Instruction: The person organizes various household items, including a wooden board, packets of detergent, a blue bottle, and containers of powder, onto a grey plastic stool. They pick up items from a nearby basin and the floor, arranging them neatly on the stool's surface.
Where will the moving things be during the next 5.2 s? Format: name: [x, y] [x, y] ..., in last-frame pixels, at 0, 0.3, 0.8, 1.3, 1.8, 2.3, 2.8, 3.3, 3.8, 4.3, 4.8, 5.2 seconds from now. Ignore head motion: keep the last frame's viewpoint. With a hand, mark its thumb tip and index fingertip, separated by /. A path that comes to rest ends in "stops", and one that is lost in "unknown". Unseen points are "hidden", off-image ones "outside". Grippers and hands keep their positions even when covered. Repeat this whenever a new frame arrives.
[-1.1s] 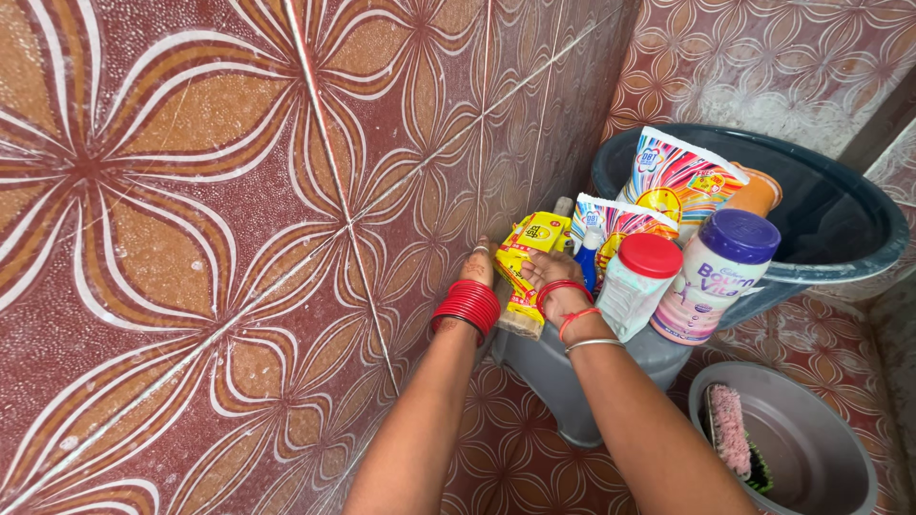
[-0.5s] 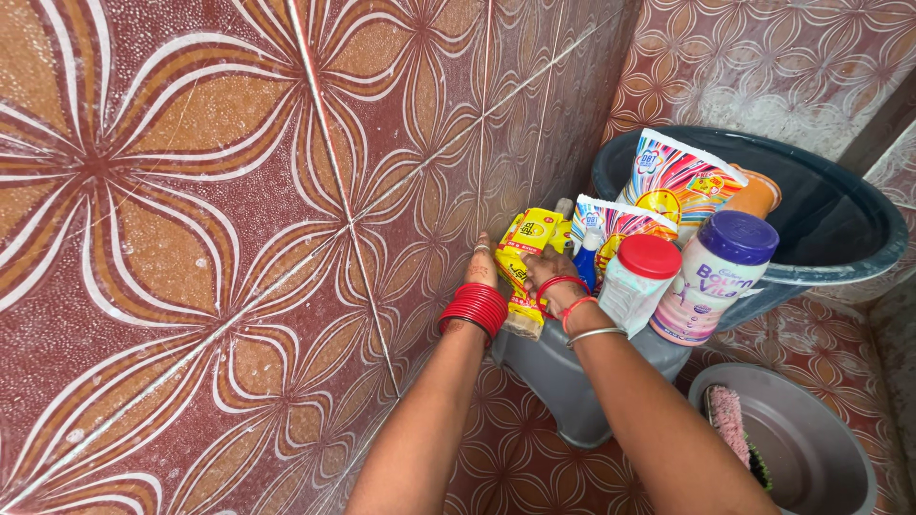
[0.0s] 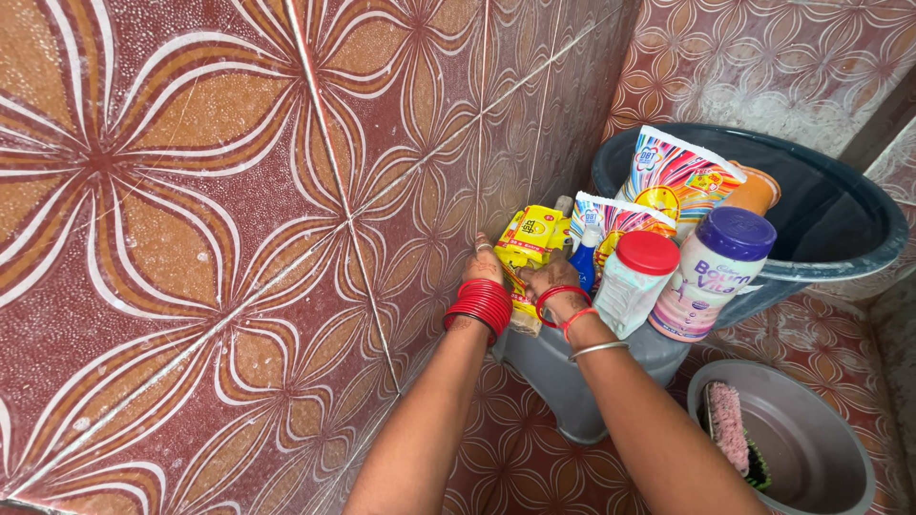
pink-bristled scrub brush: [726, 423] [726, 423] [726, 423] [726, 423] [726, 423] [726, 423] [726, 423] [726, 423] [726, 424] [788, 424] [807, 396] [667, 380]
left hand: [477, 232]/[487, 258] [500, 228]/[497, 248] [537, 277]/[508, 233] [555, 349]/[526, 301] [606, 415]/[595, 359] [641, 470]/[642, 413] [700, 506]/[698, 452] [715, 476]/[704, 426] [707, 461]/[696, 411] [722, 441]/[707, 391] [668, 382]/[668, 383] [576, 337]/[595, 350]
right hand: [520, 271]/[538, 259] [534, 274]/[568, 230] [555, 279]/[572, 219] [588, 355]/[596, 299] [632, 409]/[646, 357] [663, 475]/[691, 427] [733, 485]/[777, 468] [698, 448]/[719, 446] [697, 449]/[731, 456] [780, 413]/[824, 422] [861, 381]/[840, 373] [728, 387]/[711, 358]

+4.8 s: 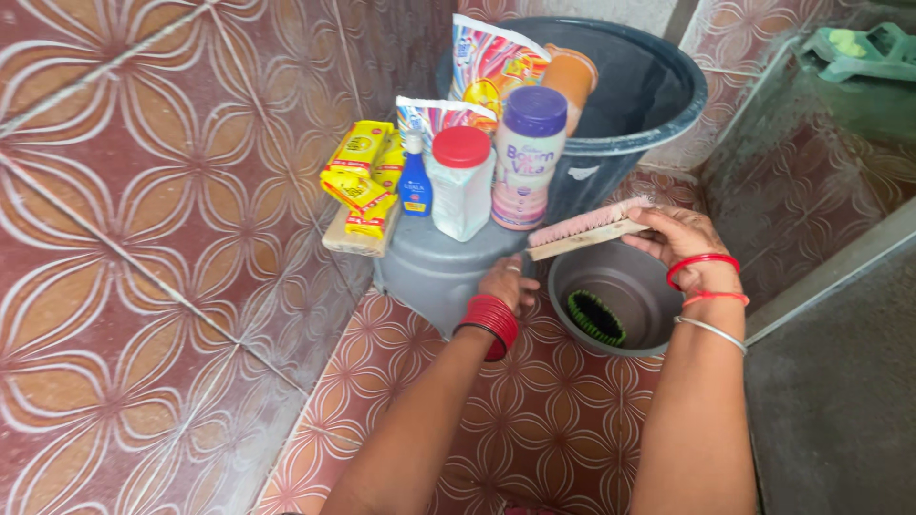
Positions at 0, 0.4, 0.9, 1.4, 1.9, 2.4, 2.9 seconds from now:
pink-bristled scrub brush: [587, 229] [489, 247] [438, 254] [434, 246] [436, 249] [435, 248] [435, 257]
left hand: [515, 257]/[522, 259] [430, 236]/[451, 244] [407, 258]/[410, 247] [416, 253]/[413, 232] [424, 262]/[406, 237] [426, 266]/[400, 242] [407, 261]/[403, 255]
right hand: [640, 211]/[631, 211] [549, 244]/[539, 224] [486, 278]/[482, 245] [475, 273]/[479, 241] [473, 282]/[483, 244] [468, 282]/[482, 241] [472, 285]/[478, 247]

